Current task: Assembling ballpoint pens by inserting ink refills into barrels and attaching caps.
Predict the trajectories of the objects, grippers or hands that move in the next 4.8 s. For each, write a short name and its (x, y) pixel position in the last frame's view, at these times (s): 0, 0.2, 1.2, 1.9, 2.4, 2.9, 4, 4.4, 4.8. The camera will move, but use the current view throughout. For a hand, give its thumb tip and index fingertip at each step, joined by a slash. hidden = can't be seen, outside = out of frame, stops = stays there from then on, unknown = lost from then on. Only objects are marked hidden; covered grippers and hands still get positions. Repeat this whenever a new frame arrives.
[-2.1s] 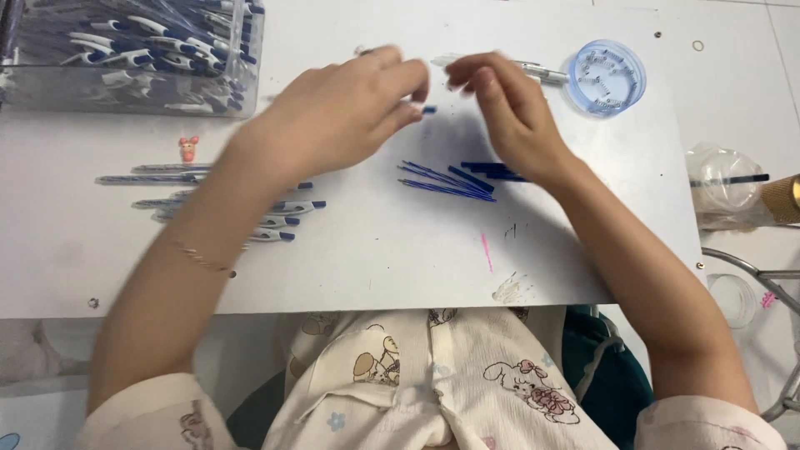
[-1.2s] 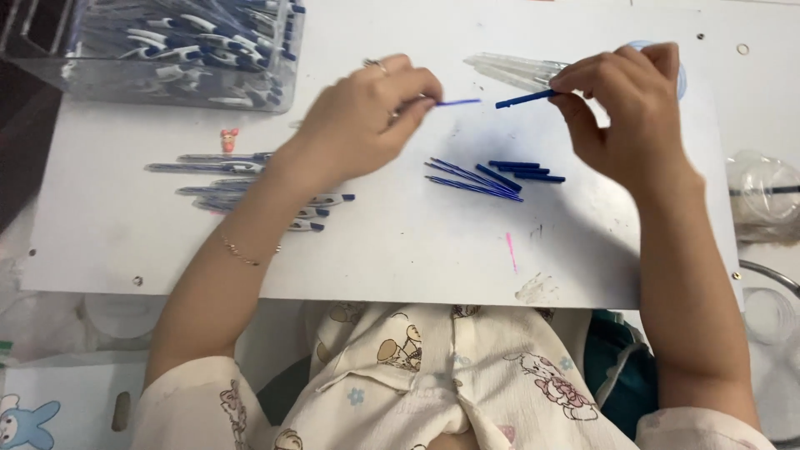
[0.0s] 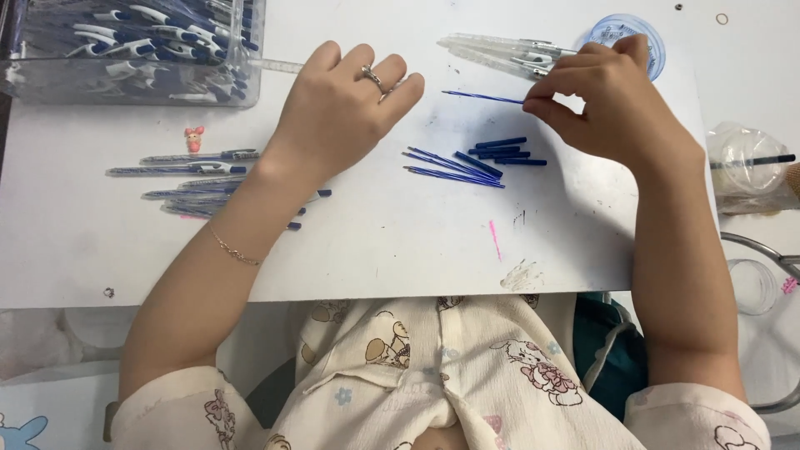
clear pen barrel: (319, 72) (321, 72) (381, 97) (411, 103) (492, 71) (498, 75) stops
clear pen barrel: hidden hidden hidden hidden hidden (240, 165) (272, 143) (298, 130) (345, 109)
thin blue ink refill: (488, 96) (474, 132) hidden hidden (451, 160) stops
left hand: (390, 72)/(401, 75) (397, 78)/(406, 80) (457, 120)/(446, 131) (439, 120)/(457, 108) (299, 187)/(289, 144) (272, 168)/(283, 165) (328, 134)/(319, 127) (348, 121)/(345, 112) (401, 110)/(404, 104)
right hand: (532, 106)/(537, 106) (513, 142)/(515, 143) (501, 90)/(484, 93) (471, 121)/(468, 111) (539, 84)/(544, 78) (582, 54)/(574, 36) (519, 92)/(525, 44) (525, 92)/(528, 46) (503, 96)/(506, 59)

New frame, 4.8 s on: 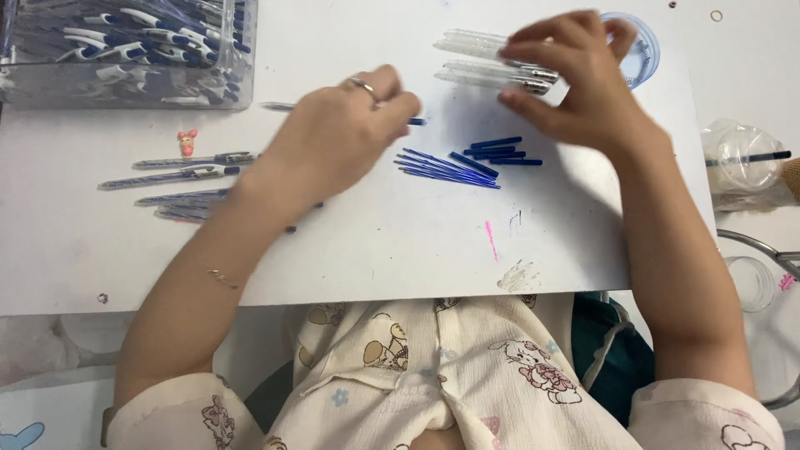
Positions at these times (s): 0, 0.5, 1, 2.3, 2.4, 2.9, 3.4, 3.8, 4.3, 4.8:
clear pen barrel: (340, 114) (378, 133) (383, 145) (383, 154) (382, 155) (374, 145) (365, 138) (325, 105) (364, 123) (312, 89)
dark blue pen plunger: hidden hidden hidden (458, 139) (458, 139) (462, 127) (464, 113) (483, 126) (486, 134) (488, 143)
thin blue ink refill: hidden hidden hidden hidden hidden hidden hidden hidden (420, 145) (459, 158)
left hand: (396, 114)/(399, 107) (433, 127)/(434, 126) (442, 137)/(431, 129) (440, 150)/(426, 128) (445, 149)/(427, 136) (438, 128)/(431, 116) (420, 123)/(424, 116) (400, 94)/(403, 107) (446, 135)/(429, 144) (395, 93)/(398, 112)
right hand: (498, 98)/(501, 61) (456, 145)/(460, 144) (456, 137)/(463, 144) (451, 143)/(456, 143) (452, 144)/(455, 150) (469, 127)/(475, 135) (495, 88)/(499, 106) (517, 126)/(514, 121) (451, 167)/(451, 153) (501, 179)/(505, 178)

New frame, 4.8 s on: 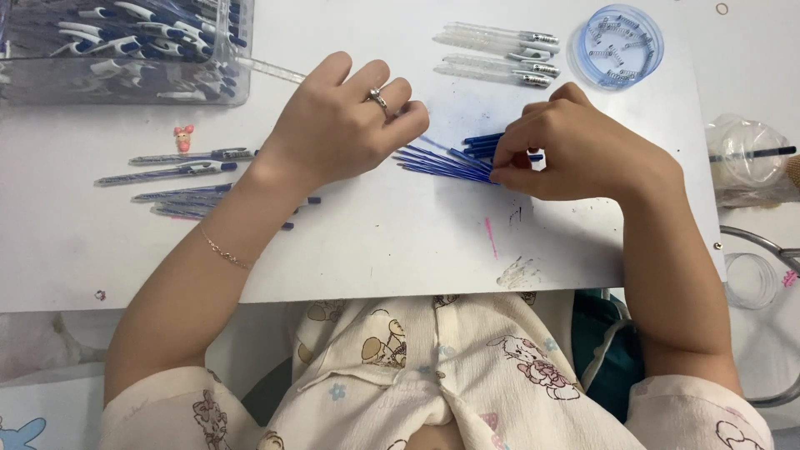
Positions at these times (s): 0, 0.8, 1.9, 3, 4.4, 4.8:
clear pen barrel: (312, 84) (358, 120) (423, 128) (489, 79) hidden hidden
clear pen barrel: hidden hidden hidden hidden (382, 167) (374, 150)
left hand: (396, 89)/(399, 108) (442, 120)/(423, 141) (439, 130)/(442, 115) (293, 190)/(272, 160) (418, 163)/(431, 137) (415, 148)/(437, 119)
right hand: (502, 177)/(506, 175) (461, 159)/(454, 150) (509, 108)/(497, 105) (537, 74)/(537, 66) (464, 130)/(463, 133) (485, 128)/(483, 116)

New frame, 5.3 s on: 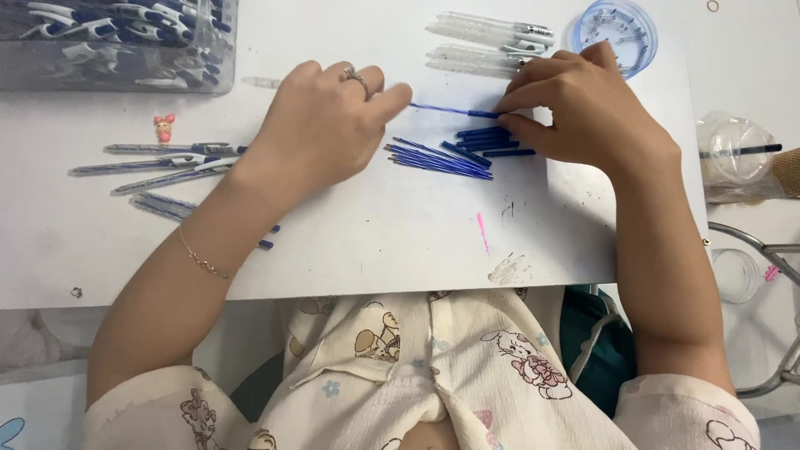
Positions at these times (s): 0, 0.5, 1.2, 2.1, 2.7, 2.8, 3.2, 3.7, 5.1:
clear pen barrel: (319, 91) (310, 74) (314, 57) (313, 60) (388, 102) (398, 111) (479, 76) stops
clear pen barrel: (185, 175) (185, 175) (185, 175) (185, 175) (185, 175) (185, 175) (185, 175) (186, 181) (371, 145)
thin blue ink refill: (444, 109) (431, 98) (437, 151) (442, 151) hidden hidden hidden hidden hidden
left hand: (369, 102)/(383, 94) (364, 72)/(381, 69) (401, 83)/(400, 91) (429, 99)/(447, 94) (425, 113)/(435, 110) (413, 103)/(427, 97) (262, 162)/(239, 138) (232, 150)/(225, 155) (398, 131)/(424, 105)
right hand: (517, 119)/(506, 109) (482, 133)/(483, 97) (459, 143)/(451, 127) (453, 126)/(444, 119) (454, 111)/(451, 108) (476, 91)/(472, 92) (525, 82)/(527, 69) (540, 80)/(541, 64) (458, 132)/(460, 132)

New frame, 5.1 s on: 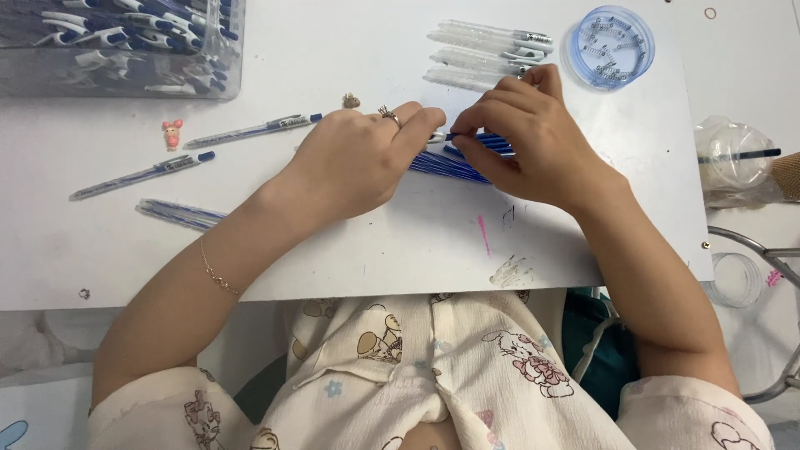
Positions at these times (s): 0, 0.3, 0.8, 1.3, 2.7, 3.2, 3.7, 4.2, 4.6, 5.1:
clear pen barrel: (375, 148) (357, 134) (342, 109) (300, 44) (365, 106) (401, 115) (478, 88) (474, 94) stops
clear pen barrel: (252, 131) (252, 131) (252, 131) (252, 131) (252, 131) (252, 131) (247, 131) (335, 131) (371, 146) (355, 128)
dark blue pen plunger: (455, 136) (455, 115) (474, 125) (474, 125) (474, 125) (474, 125) (474, 125) hidden hidden hidden
dark blue pen plunger: hidden hidden hidden hidden hidden hidden hidden hidden (459, 143) (476, 104)
thin blue ink refill: hidden hidden (444, 107) (439, 146) hidden hidden (440, 156) hidden hidden hidden
left hand: (400, 135)/(426, 109) (384, 126)/(420, 96) (394, 115)/(429, 102) (357, 74)/(381, 78) (426, 102)/(421, 116) (411, 108)/(408, 99) (287, 136)/(289, 112) (361, 116)/(389, 90) (426, 136)/(429, 133) (392, 111)/(419, 96)
right hand: (459, 136)/(460, 136) (486, 103)/(484, 108) (504, 131)/(499, 104) (485, 158)/(480, 155) (590, 31)/outside (476, 109)/(467, 96) (545, 79)/(542, 63) (486, 120)/(484, 104) (454, 147)/(448, 146) (515, 85)/(509, 98)

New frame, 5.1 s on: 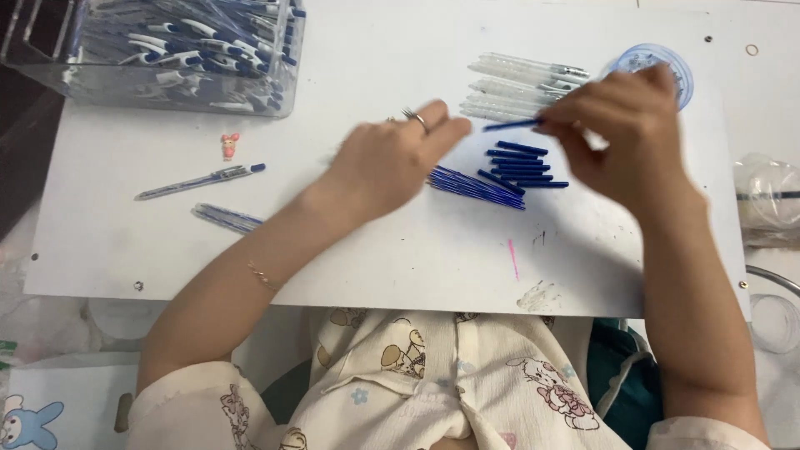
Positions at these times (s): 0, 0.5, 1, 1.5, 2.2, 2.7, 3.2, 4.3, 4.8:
clear pen barrel: (400, 144) (381, 126) (410, 134) (375, 96) (398, 105) (409, 124) (422, 131) (513, 120) (513, 120)
dark blue pen plunger: (512, 125) (517, 145) (519, 136) stops
thin blue ink refill: hidden (441, 132) (472, 153) (479, 154) hidden hidden hidden hidden hidden
left hand: (432, 130)/(459, 116) (428, 123)/(444, 125) (465, 151)/(475, 151) (423, 112)/(447, 120) (462, 132)/(463, 145) (481, 154)/(469, 168) (463, 148)/(478, 152) (257, 151)/(260, 153) (248, 151)/(245, 158)
right hand: (553, 108)/(546, 121) (550, 159)/(545, 146) (493, 178)/(486, 169) (513, 181)/(506, 176) (519, 175)/(519, 180) (518, 143)/(491, 136) (565, 102)/(564, 77) (630, 73)/(621, 54) (672, 81)/(642, 72)

